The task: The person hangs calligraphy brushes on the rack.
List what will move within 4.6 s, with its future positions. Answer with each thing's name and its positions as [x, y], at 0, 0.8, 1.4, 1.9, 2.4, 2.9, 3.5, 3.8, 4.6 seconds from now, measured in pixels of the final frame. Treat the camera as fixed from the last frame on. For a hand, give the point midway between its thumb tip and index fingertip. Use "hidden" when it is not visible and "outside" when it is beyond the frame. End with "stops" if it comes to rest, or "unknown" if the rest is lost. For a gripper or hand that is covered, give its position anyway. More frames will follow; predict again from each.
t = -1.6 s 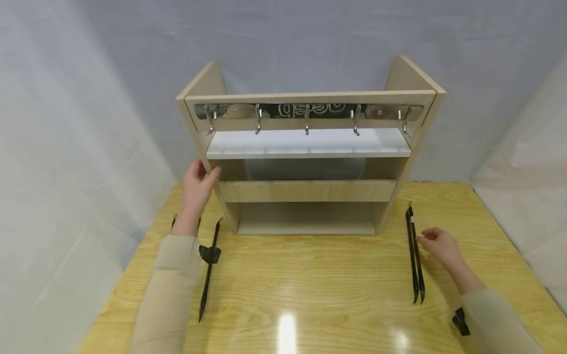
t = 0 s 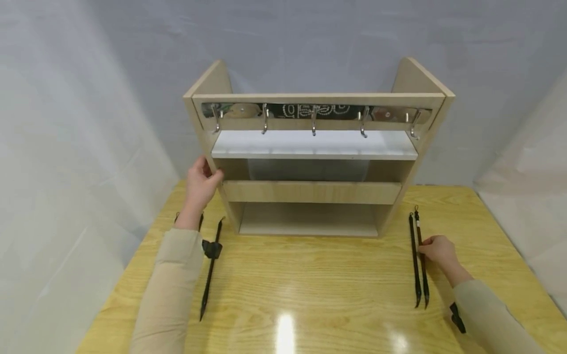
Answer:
brown calligraphy brush with white label: [423, 259] [430, 257] [430, 247] [430, 240] [427, 232] [424, 229] [417, 227] [415, 225] [408, 221]
right hand: [410, 246] [416, 243] [418, 232] [419, 228] [414, 225] [412, 225] [404, 223] [402, 222] [395, 221]

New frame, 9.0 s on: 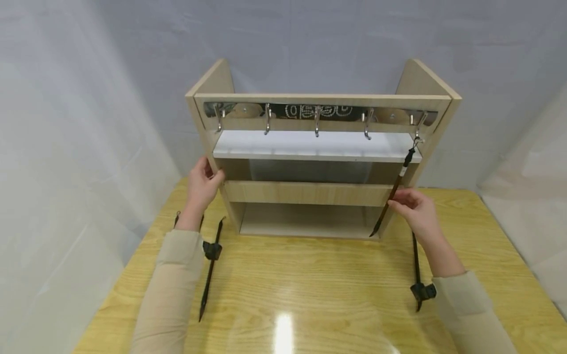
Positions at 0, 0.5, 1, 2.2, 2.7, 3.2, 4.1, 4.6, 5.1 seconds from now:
right hand: [379, 199] [383, 199] [393, 208] [407, 224] [411, 228] [408, 235] [406, 240] [405, 243] [403, 244]

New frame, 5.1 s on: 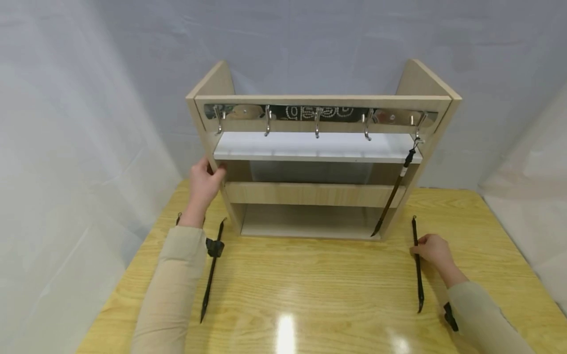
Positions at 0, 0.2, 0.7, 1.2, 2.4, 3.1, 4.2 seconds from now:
black calligraphy brush: [418, 265] [418, 265] [419, 265] [421, 262] [423, 242] [419, 234] [387, 217]
right hand: [404, 245] [404, 245] [405, 245] [408, 241] [412, 224] [407, 223] [375, 210]

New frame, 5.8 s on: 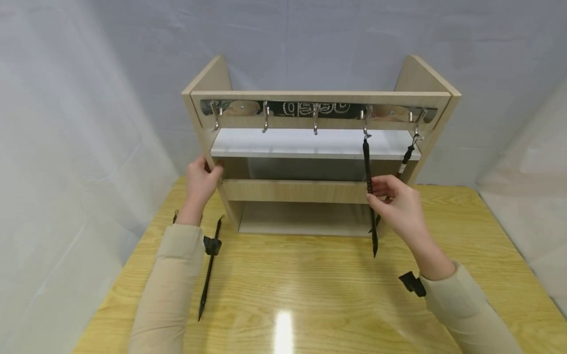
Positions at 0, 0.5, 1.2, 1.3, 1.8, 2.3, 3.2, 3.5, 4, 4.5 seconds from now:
black calligraphy brush: [370, 198] [368, 198] [360, 191] [359, 190] [353, 185] stops
right hand: [359, 189] [357, 189] [350, 185] [349, 185] [343, 181] [341, 180] [342, 180] [343, 179] [348, 182] [359, 183]

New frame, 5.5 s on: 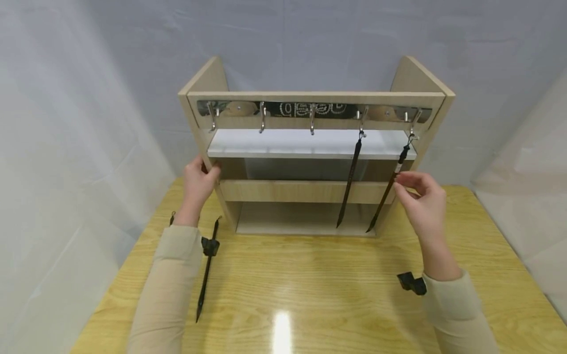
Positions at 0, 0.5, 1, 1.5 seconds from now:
right hand: [387, 180] [401, 178] [409, 173] [401, 164]

